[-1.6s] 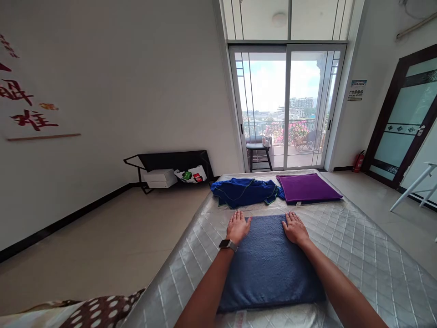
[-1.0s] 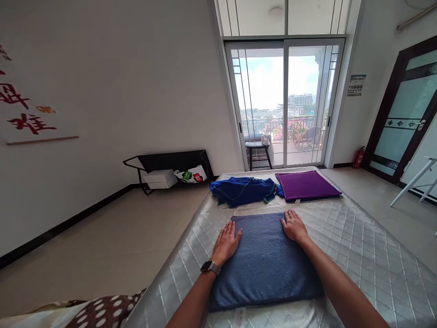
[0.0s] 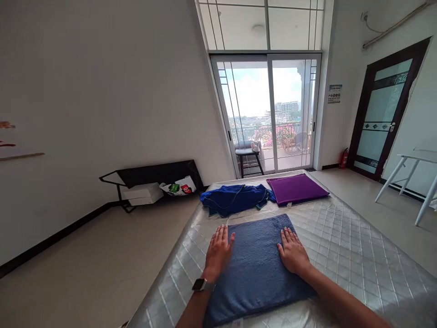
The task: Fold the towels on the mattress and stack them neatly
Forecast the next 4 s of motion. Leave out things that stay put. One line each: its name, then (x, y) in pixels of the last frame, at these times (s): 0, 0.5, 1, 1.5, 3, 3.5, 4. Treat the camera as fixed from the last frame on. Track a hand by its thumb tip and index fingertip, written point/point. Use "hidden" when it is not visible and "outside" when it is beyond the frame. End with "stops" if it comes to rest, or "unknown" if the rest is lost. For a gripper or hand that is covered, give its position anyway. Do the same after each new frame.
gray-blue towel: (257, 266) (257, 266) (257, 266) (257, 266) (260, 265) (270, 270) (342, 254)
left hand: (236, 236)/(230, 227) (272, 254)/(269, 239) (232, 277)/(227, 259) (232, 278)/(227, 259) unknown

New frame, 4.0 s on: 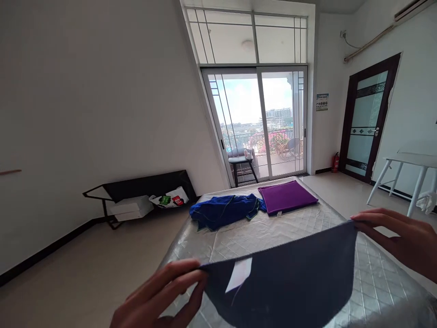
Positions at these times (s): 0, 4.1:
gray-blue towel: (283, 278) (283, 195)
left hand: (208, 272)/(214, 267) (271, 270)/(276, 260)
right hand: (360, 233)/(347, 219) (299, 263)/(302, 260)

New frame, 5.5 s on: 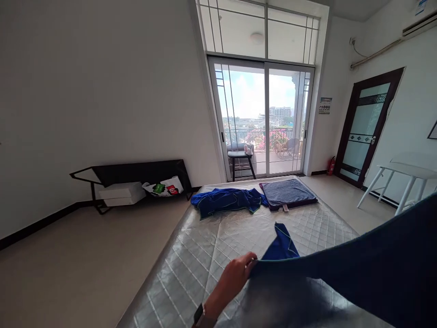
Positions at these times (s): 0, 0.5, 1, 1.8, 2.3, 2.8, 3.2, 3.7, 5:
royal blue towel with green trim: (348, 269) (282, 243) (283, 271) (257, 245) (259, 264) stops
left hand: (253, 260)/(258, 262) (147, 224)/(156, 218) (159, 226)/(163, 220) (159, 295)/(163, 289) unknown

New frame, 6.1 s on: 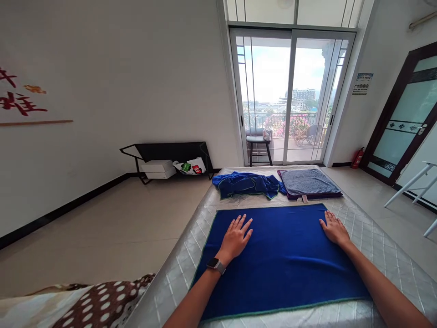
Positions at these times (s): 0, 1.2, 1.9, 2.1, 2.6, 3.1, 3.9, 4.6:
left hand: (250, 229)/(251, 218) (260, 244)/(260, 228) (260, 245)/(259, 228) (260, 245)/(259, 229) (260, 244)/(259, 229) (260, 245)/(259, 229) (229, 216)/(228, 207) (228, 216)/(227, 207)
right hand: (319, 219)/(323, 211) (336, 246)/(338, 233) (305, 225)/(308, 215) (326, 220)/(328, 212) (278, 221)/(279, 210) (312, 209)/(316, 202) (312, 210)/(315, 202) (285, 216)/(286, 208)

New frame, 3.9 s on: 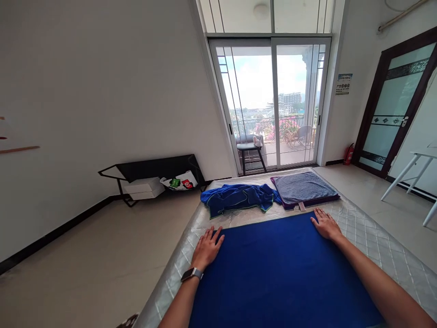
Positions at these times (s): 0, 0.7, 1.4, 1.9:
left hand: (221, 237)/(219, 226) (220, 237)/(218, 227) (220, 236)/(218, 226) (228, 235)/(228, 227)
right hand: (311, 217)/(313, 208) (283, 230)/(283, 219) (318, 212)/(314, 208) (320, 209)/(317, 207)

